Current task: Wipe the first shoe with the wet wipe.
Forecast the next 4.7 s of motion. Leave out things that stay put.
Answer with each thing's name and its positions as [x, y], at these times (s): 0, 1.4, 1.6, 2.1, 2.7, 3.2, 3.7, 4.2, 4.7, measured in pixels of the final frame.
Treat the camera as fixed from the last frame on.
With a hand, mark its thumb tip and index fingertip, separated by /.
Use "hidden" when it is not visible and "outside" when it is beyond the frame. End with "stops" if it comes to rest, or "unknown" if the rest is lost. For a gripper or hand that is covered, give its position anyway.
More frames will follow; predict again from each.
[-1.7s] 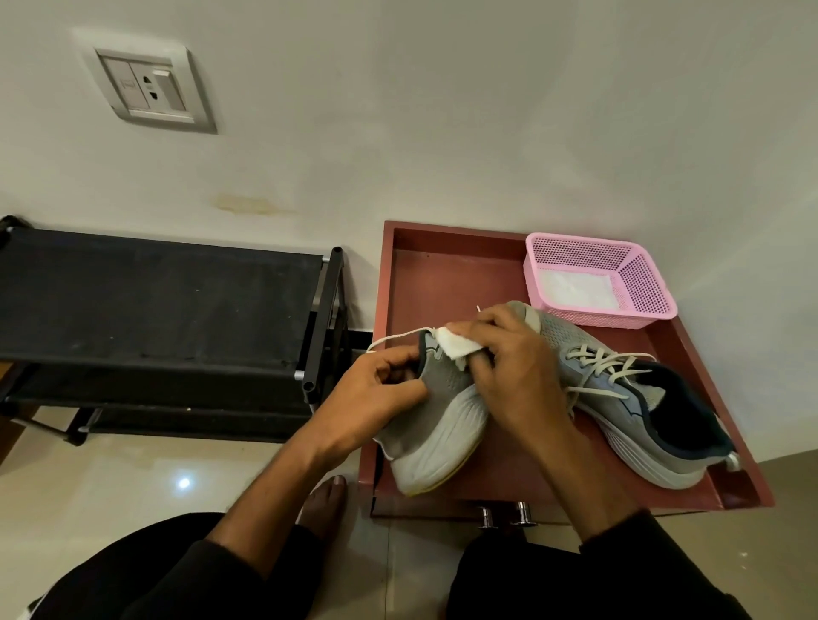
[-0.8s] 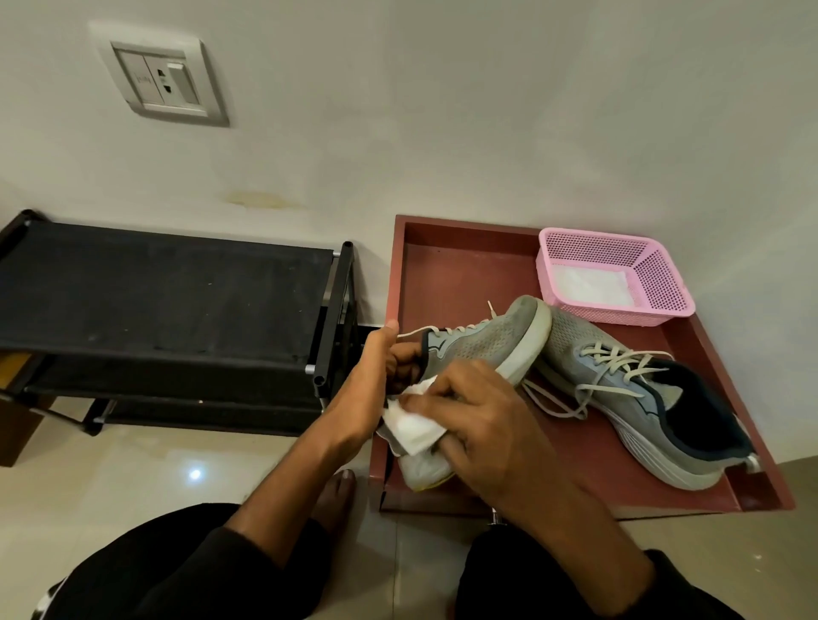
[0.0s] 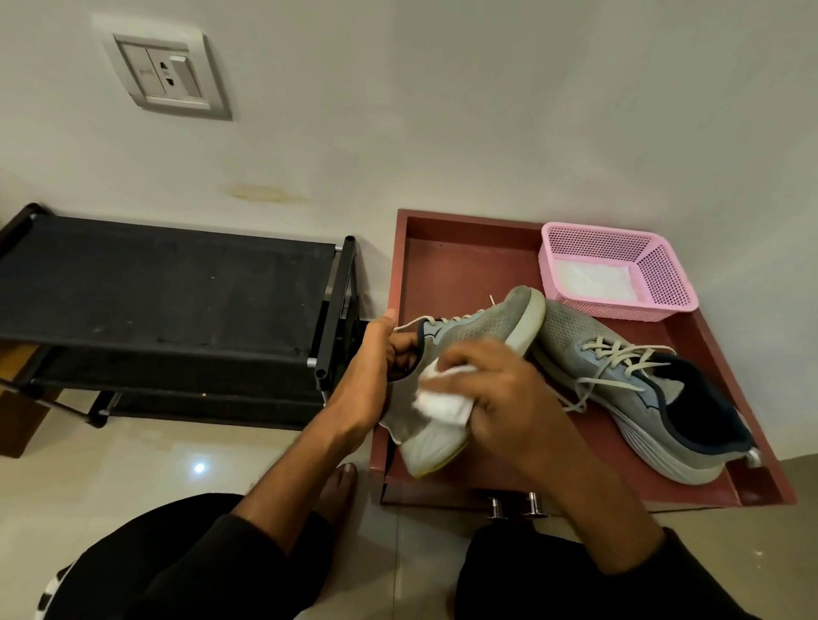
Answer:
crumpled white wet wipe: [444, 395] [445, 412] [443, 419] [439, 381] [429, 401] [486, 343] [438, 373] [502, 334] [499, 356]
left hand: [383, 308]/[447, 342] [405, 308]/[439, 357] [402, 308]/[428, 341] [399, 310]/[449, 343] [411, 304]/[442, 363] [421, 319]/[419, 368] [427, 323]/[443, 353] [425, 325]/[427, 368] [445, 344]/[463, 348]
right hand: [453, 376]/[436, 370] [455, 398]/[438, 391] [436, 422]/[414, 420] [447, 364]/[427, 356] [443, 396]/[416, 374] [499, 348]/[478, 320] [464, 376]/[435, 345] [514, 342]/[494, 318] [514, 348]/[494, 335]

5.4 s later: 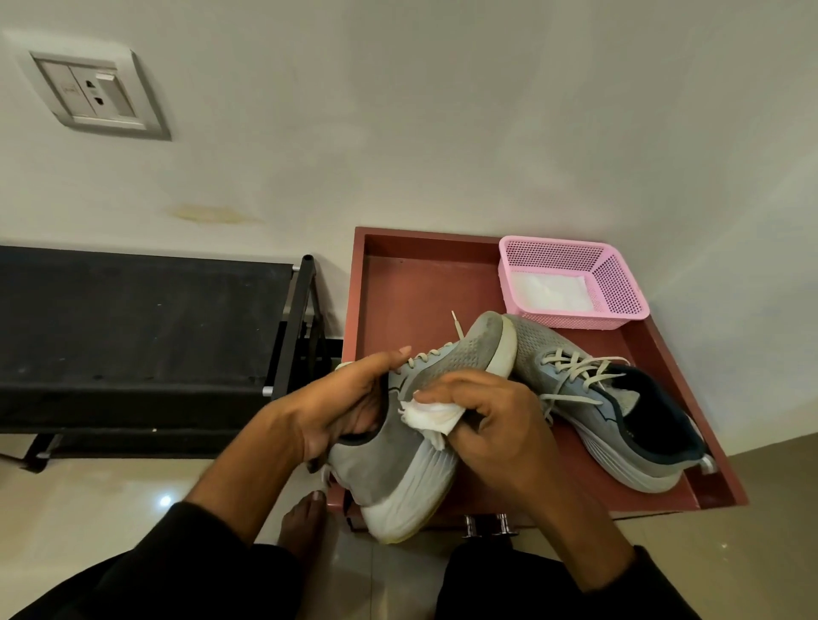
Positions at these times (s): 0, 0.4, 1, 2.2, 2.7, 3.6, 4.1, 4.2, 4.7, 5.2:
grey sneaker with white laces: [422, 419] [428, 420] [418, 379] [414, 431] [413, 428] [422, 410] [423, 424] [421, 421] [424, 422] [420, 428]
crumpled white wet wipe: [431, 417] [428, 408] [385, 432] [499, 372] [501, 398] [502, 362] [442, 409] [486, 357] [418, 419] [477, 367]
left hand: [414, 353]/[442, 380] [422, 359]/[455, 376] [386, 318]/[439, 349] [405, 368]/[431, 388] [399, 367]/[426, 389] [407, 363]/[437, 375] [419, 368]/[448, 388] [420, 369]/[446, 391] [416, 357]/[448, 378] [415, 361]/[448, 387]
right hand: [441, 415]/[418, 393] [442, 407]/[422, 380] [435, 389]/[397, 370] [524, 387]/[488, 345] [528, 392]/[496, 360] [533, 360]/[504, 326] [484, 399]/[454, 362] [510, 368]/[486, 328] [454, 411]/[427, 375] [497, 383]/[473, 341]

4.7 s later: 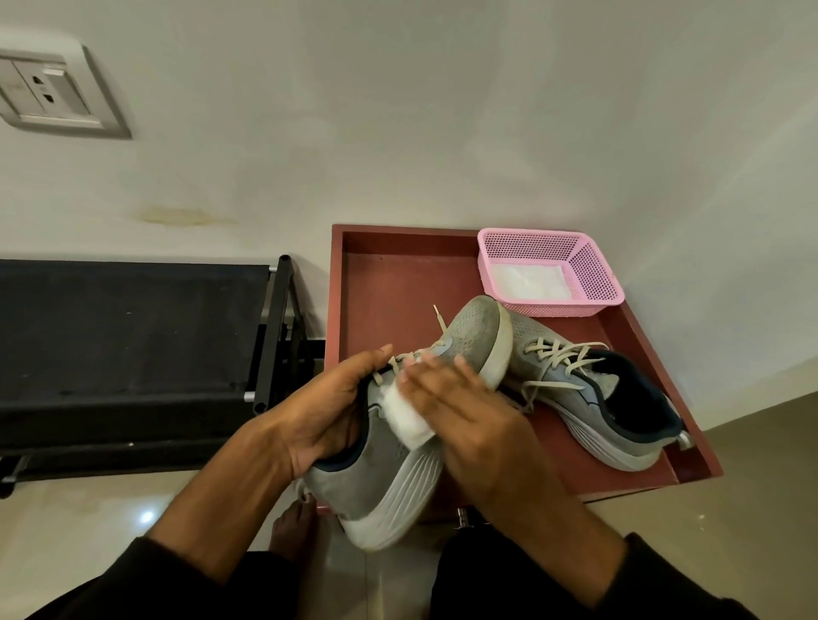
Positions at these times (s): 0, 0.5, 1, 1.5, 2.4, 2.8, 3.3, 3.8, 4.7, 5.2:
grey sneaker with white laces: [412, 417] [407, 423] [408, 433] [413, 429] [418, 434] [410, 433] [395, 425] [393, 418] [395, 408] [400, 413]
crumpled white wet wipe: [405, 414] [461, 359] [402, 425] [465, 367] [485, 344] [487, 348] [449, 400] [406, 485] [391, 456] [372, 420]
left hand: [400, 352]/[434, 372] [400, 357]/[434, 380] [403, 369]/[428, 383] [408, 378]/[432, 392] [413, 377]/[441, 396] [403, 373]/[430, 390] [384, 364]/[413, 380] [378, 360]/[404, 379] [375, 356]/[402, 371] [385, 356]/[409, 370]
right hand: [441, 405]/[412, 370] [481, 374]/[457, 334] [441, 414]/[405, 382] [500, 370]/[470, 336] [514, 357]/[484, 325] [520, 362]/[494, 323] [482, 404]/[443, 373] [439, 454]/[393, 437] [432, 425]/[390, 407] [414, 416]/[371, 379]

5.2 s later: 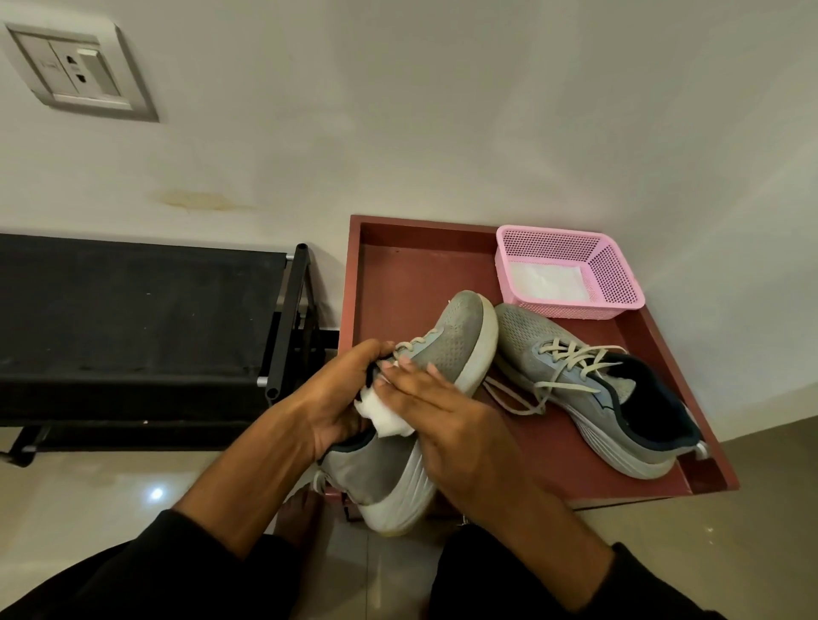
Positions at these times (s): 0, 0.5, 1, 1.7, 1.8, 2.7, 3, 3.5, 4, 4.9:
grey sneaker with white laces: [412, 407] [414, 407] [426, 418] [434, 423] [433, 422] [442, 408] [442, 412] [439, 411] [463, 389] [447, 381]
crumpled white wet wipe: [383, 412] [387, 414] [467, 354] [518, 324] [525, 326] [511, 332] [494, 346] [492, 342] [511, 318] [502, 307]
left hand: [400, 348]/[423, 364] [403, 350]/[427, 364] [453, 382]/[467, 381] [507, 440]/[493, 391] [501, 432]/[493, 407] [453, 399]/[469, 412] [478, 402]/[475, 399] [463, 400]/[464, 388] [454, 398]/[480, 385] [456, 389]/[467, 377]
right hand: [426, 410]/[385, 371] [436, 401]/[400, 364] [496, 372]/[469, 325] [523, 342]/[517, 314] [527, 343]/[523, 319] [522, 349]/[515, 320] [519, 363]/[502, 326] [519, 361]/[498, 325] [546, 329]/[527, 290] [522, 316]/[501, 286]

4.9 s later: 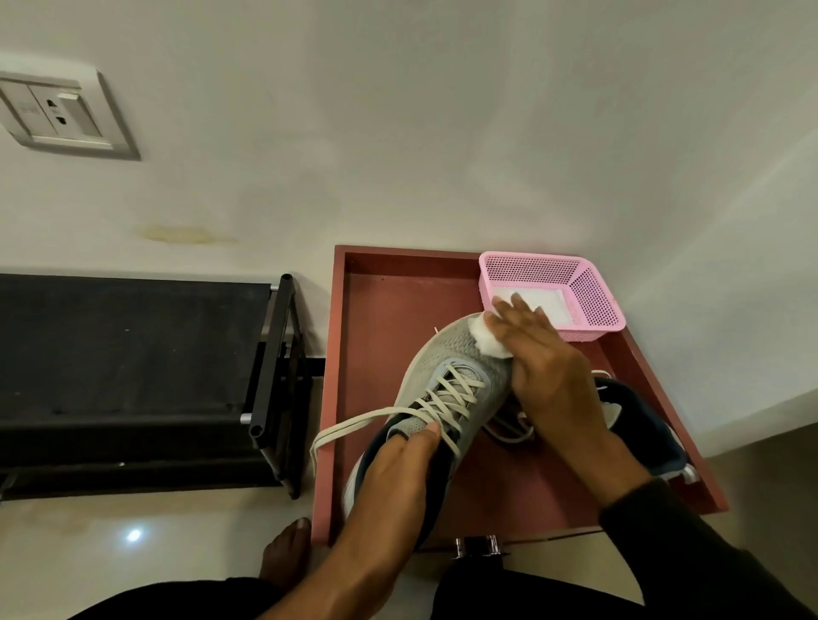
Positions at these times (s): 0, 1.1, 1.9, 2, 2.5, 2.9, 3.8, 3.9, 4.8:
grey sneaker with white laces: [435, 415] [428, 420] [426, 408] [429, 409] [426, 416] [418, 397] [427, 415] stops
crumpled white wet wipe: [487, 336] [443, 355] [484, 344] [483, 353] [464, 362] [485, 347] [464, 328] [445, 353] [470, 361]
left hand: [443, 424]/[454, 410] [449, 426]/[473, 416] [435, 417]/[457, 417] [432, 416]/[452, 415] [440, 421]/[458, 422] [413, 407]/[433, 388] [430, 428]/[456, 418] [434, 428]/[459, 425] [427, 419]/[451, 411]
right hand: [507, 345]/[486, 315] [464, 365]/[439, 336] [516, 351]/[494, 318] [512, 372]/[487, 340] [496, 366]/[461, 345] [514, 352]/[481, 328] [492, 341]/[463, 312] [471, 354]/[438, 332] [498, 365]/[474, 340]

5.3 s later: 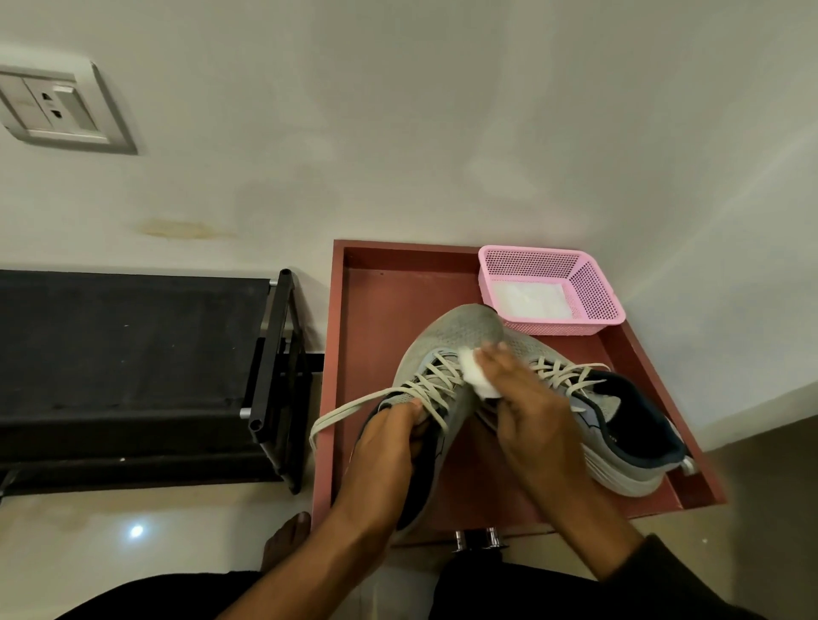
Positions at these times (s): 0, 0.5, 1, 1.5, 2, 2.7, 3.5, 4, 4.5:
grey sneaker with white laces: [428, 403] [414, 395] [426, 405] [419, 413] [415, 420] [408, 421] [423, 414] stops
crumpled white wet wipe: [477, 372] [424, 437] [449, 380] [448, 391] [451, 362] [437, 354] hidden hidden [471, 350]
left hand: [419, 406]/[458, 398] [386, 380]/[426, 379] [395, 381]/[436, 373] [427, 386]/[458, 376] [408, 375]/[428, 393] [393, 373]/[392, 385] [632, 364]/[636, 351] [627, 425]/[605, 430] [487, 359]/[457, 316]
right hand: [512, 389]/[489, 344] [464, 443]/[432, 397] [475, 402]/[456, 353] [463, 414]/[445, 364] [459, 380]/[443, 347] [451, 372]/[436, 339] unknown

